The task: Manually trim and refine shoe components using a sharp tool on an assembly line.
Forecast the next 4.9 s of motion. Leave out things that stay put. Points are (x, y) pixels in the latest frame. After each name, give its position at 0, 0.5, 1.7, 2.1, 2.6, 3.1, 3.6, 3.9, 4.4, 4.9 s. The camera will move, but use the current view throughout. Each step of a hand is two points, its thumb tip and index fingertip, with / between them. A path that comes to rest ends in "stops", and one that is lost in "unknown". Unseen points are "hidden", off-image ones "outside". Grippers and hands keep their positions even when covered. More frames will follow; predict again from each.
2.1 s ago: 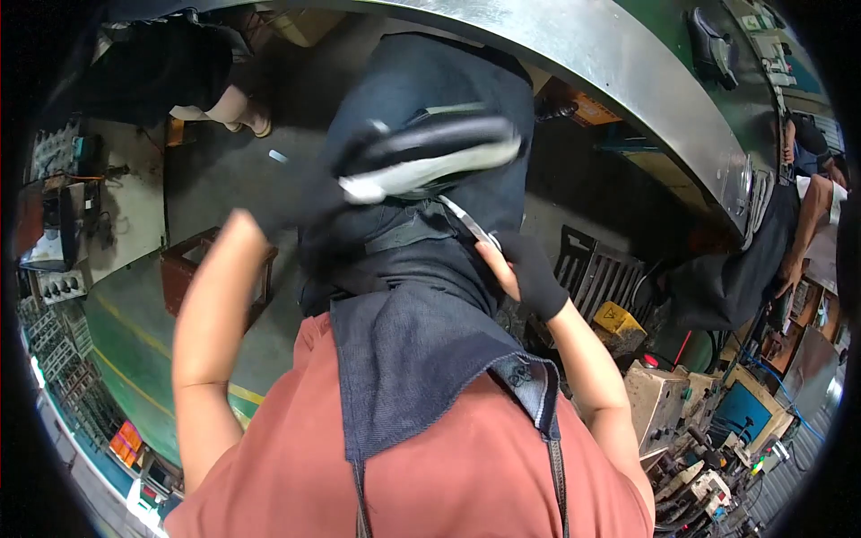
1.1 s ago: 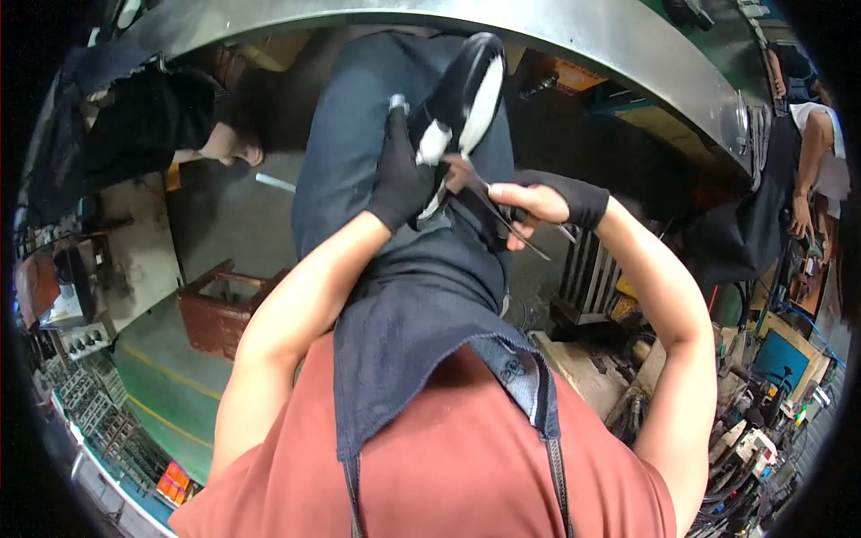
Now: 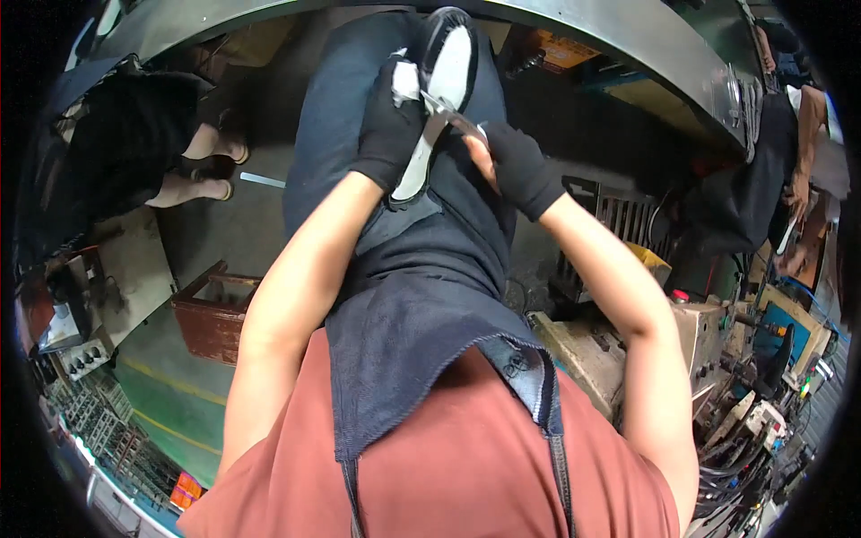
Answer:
metal lasting pliers: (460, 124) (465, 96) (471, 136) (472, 121) (507, 142) (423, 111) (391, 130) (402, 115) (420, 91) (438, 70)
black shoe with white insole: (433, 105) (442, 106) outside outside outside hidden hidden hidden hidden hidden
black shoe with white insole: hidden hidden outside outside (338, 147) (393, 101) (383, 95) (376, 195) (399, 188) (394, 119)
left hand: (415, 85)/(410, 60) (472, 128)/(429, 57) outside outside (317, 114)/(317, 64) outside/(429, 23) (346, 9)/(401, 40) (315, 133)/(366, 112) (347, 114)/(384, 113) (380, 101)/(370, 77)
right hand: (470, 139)/(481, 139) (490, 122)/(507, 129) (471, 140)/(459, 171) (471, 119)/(459, 145) (517, 148)/(480, 181) (437, 122)/(414, 133) (390, 164)/(393, 168) (416, 279)/(432, 253) (430, 255)/(443, 223) (442, 57)/(439, 103)

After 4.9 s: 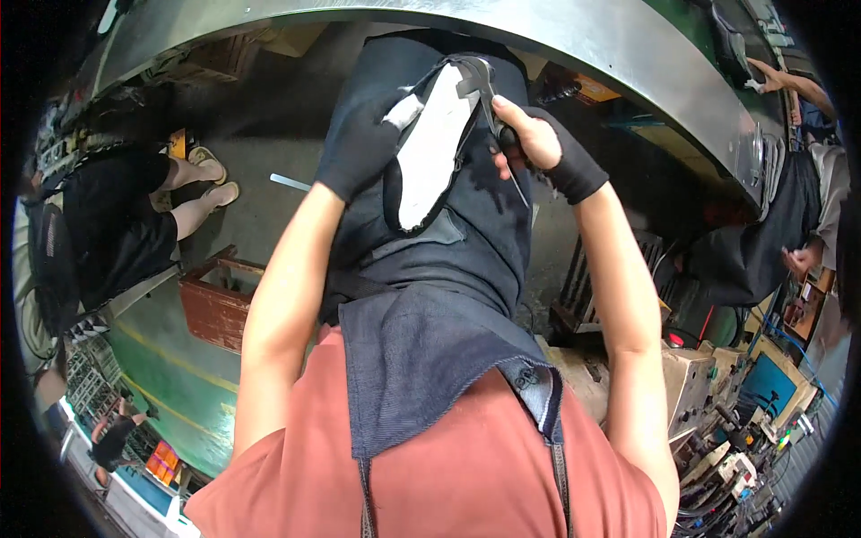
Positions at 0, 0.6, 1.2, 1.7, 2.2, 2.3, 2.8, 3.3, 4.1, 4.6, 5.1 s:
metal lasting pliers: (487, 108) (493, 155) (473, 212) (500, 187) (455, 219) (457, 198) (536, 201) (497, 164) (429, 223) (485, 141) (490, 154)
black shoe with white insole: (433, 145) (457, 140) (431, 141) (454, 146) (451, 133) (458, 139) (470, 146) (474, 127) (455, 127) (464, 137) (484, 135)
left hand: (424, 127)/(416, 98) (450, 106)/(429, 78) (418, 187)/(410, 168) (424, 188)/(416, 167) (446, 219)/(414, 158) (440, 219)/(411, 156) (448, 160)/(437, 125) (449, 160)/(416, 123) (418, 134)/(421, 108) (450, 106)/(451, 102) (486, 158)/(476, 116)
right hand: (494, 97)/(482, 140) (502, 153)/(511, 183) (484, 225)/(485, 240) (499, 206)/(501, 216) (464, 240)/(478, 232) (471, 225)/(481, 224) (539, 222)/(528, 234) (501, 179)/(524, 174) (456, 229)/(480, 222) (501, 168)/(520, 176) (510, 174)/(528, 166)

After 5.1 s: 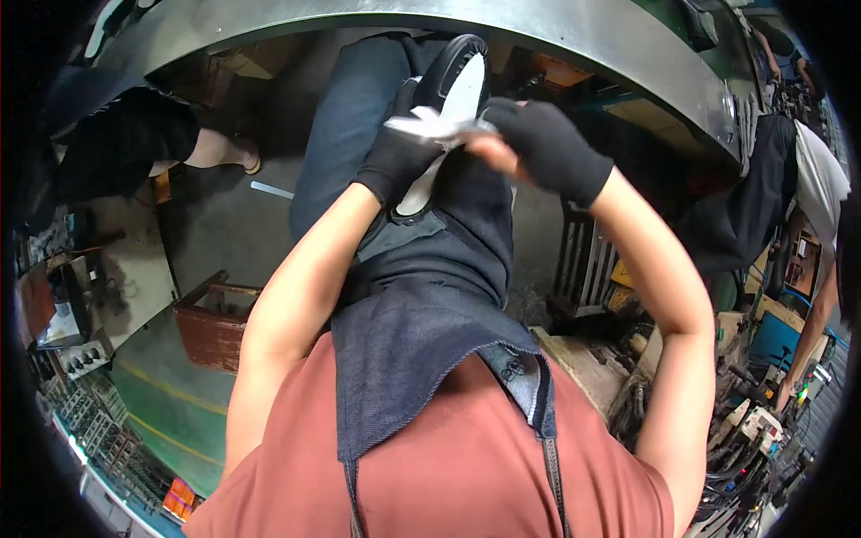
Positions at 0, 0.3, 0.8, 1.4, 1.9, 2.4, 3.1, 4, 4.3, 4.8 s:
metal lasting pliers: (444, 129) (429, 161) (494, 207) (461, 149) (473, 154) (479, 169) (414, 124) hidden hidden (437, 156)
black shoe with white insole: (441, 121) (433, 125) (425, 127) outside stops
black shoe with white insole: hidden hidden hidden outside outside (394, 143) (400, 123) (381, 202) (392, 201) (400, 113)
left hand: (446, 141)/(431, 103) (454, 167)/(408, 94) (442, 168)/(396, 92) outside outside (389, 109)/(404, 80) (385, 12)/(432, 54) (413, 207)/(383, 161) (430, 219)/(383, 155) (382, 108)/(380, 84)
right hand: (465, 142)/(483, 135) (456, 172)/(483, 167) (489, 210)/(468, 232) (468, 148)/(457, 183) (478, 155)/(468, 159) (484, 187)/(464, 218) (418, 135)/(407, 173) (437, 305)/(442, 274) (446, 280)/(436, 250) (446, 168)/(445, 178)

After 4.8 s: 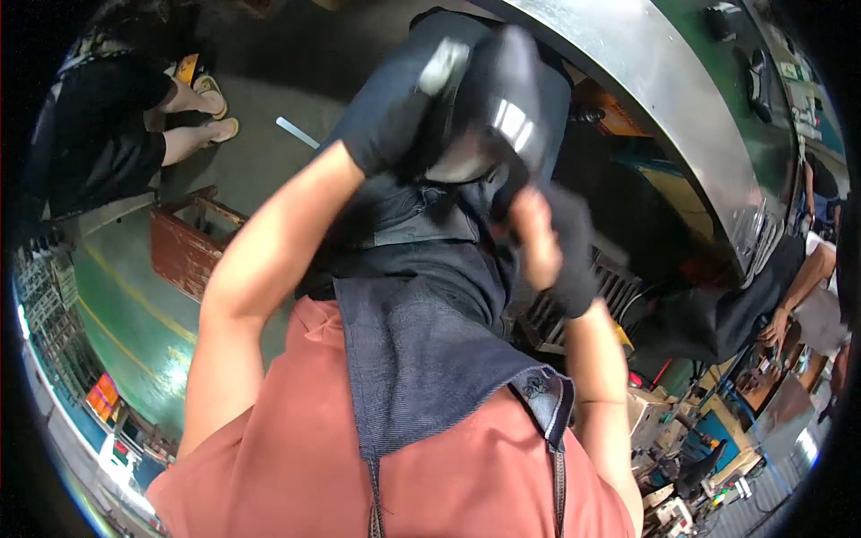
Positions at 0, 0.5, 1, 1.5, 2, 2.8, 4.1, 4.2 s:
metal lasting pliers: (511, 182) (531, 112) (509, 131) (493, 135) (496, 144) (475, 186) (525, 174) (513, 166)
black shoe with white insole: (487, 114) (483, 141) (487, 137) (479, 139) (480, 130) (487, 134) (497, 116) (493, 110)
left hand: (466, 99)/(473, 71) (457, 132)/(457, 93) (474, 86)/(480, 77) (461, 163)/(442, 99) (462, 157)/(447, 126) (456, 208)/(430, 134) (472, 143)/(450, 86) (468, 136)/(443, 80)
right hand: (518, 200)/(507, 205) (547, 99)/(518, 129) (520, 150)/(529, 170) (519, 164)/(515, 177) (513, 198)/(513, 214) (492, 221)/(501, 221) (534, 199)/(562, 207) (528, 192)/(557, 200)

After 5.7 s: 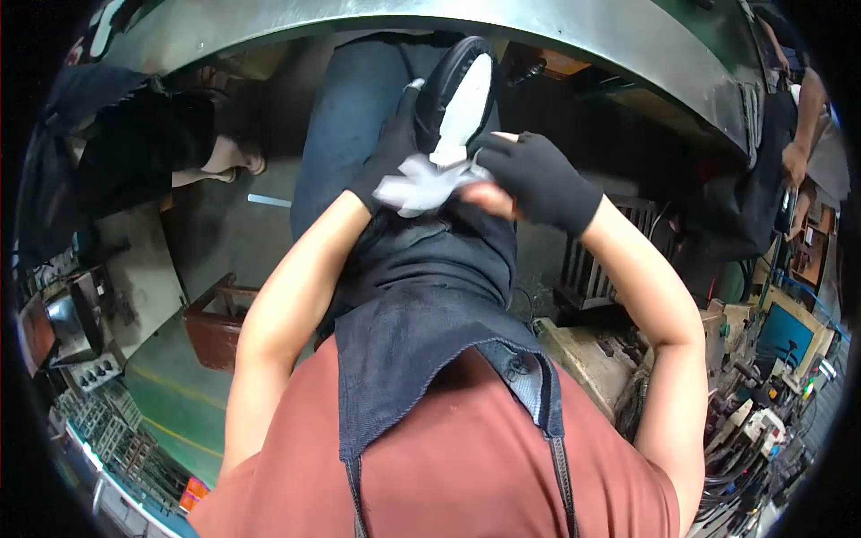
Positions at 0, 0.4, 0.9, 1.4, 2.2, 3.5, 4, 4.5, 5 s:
metal lasting pliers: (437, 182) (492, 151) (461, 127) (464, 199) (453, 149) (457, 225) outside (580, 456) (437, 75)
black shoe with white insole: (451, 118) (434, 128) (440, 132) (523, 4) outside stops
black shoe with white insole: hidden hidden hidden outside outside (332, 142) (321, 110) (332, 124) (353, 144)
left hand: (452, 165)/(409, 93) (450, 165)/(402, 88) (450, 157)/(396, 89) outside outside (346, 85)/(369, 82) (344, 62)/(375, 72) (373, 83)/(390, 71) (343, 83)/(363, 71)
right hand: (465, 187)/(491, 173) (497, 174)/(511, 193) (479, 142)/(474, 170) (476, 201)/(446, 238) (463, 142)/(454, 150) (456, 250)/(390, 221) outside unknown

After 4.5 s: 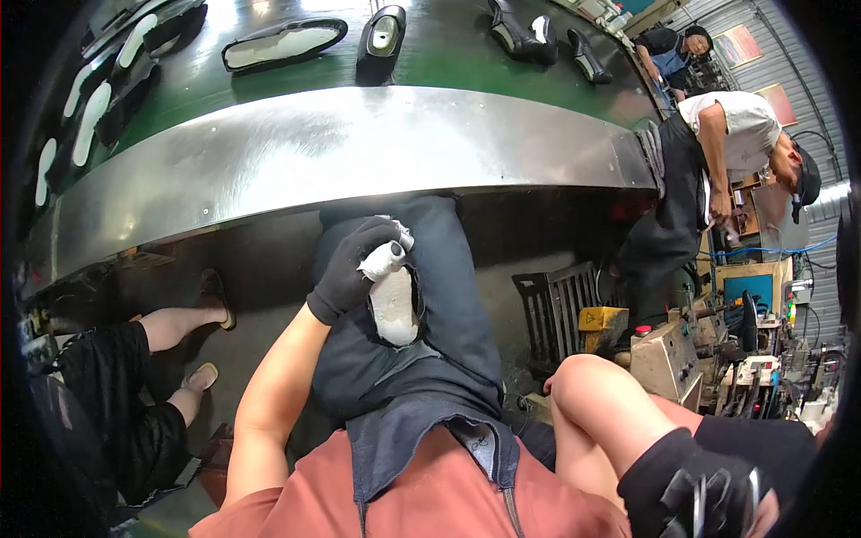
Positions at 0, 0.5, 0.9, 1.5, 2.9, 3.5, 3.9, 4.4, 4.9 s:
metal lasting pliers: (609, 436) (429, 241) (417, 251) (413, 251) (404, 286) hidden hidden hidden hidden
black shoe with white insole: (393, 296) (387, 303) (392, 300) (396, 309) (389, 279) (387, 330) (382, 347) (399, 352) (399, 344)
left hand: (401, 260)/(406, 247) (371, 259)/(379, 246) (387, 256)/(385, 241) (389, 265)/(391, 251) (361, 217)/(399, 222) (414, 348)/(370, 276) (410, 370)/(360, 313) (429, 369)/(369, 300) (389, 342)/(377, 298)

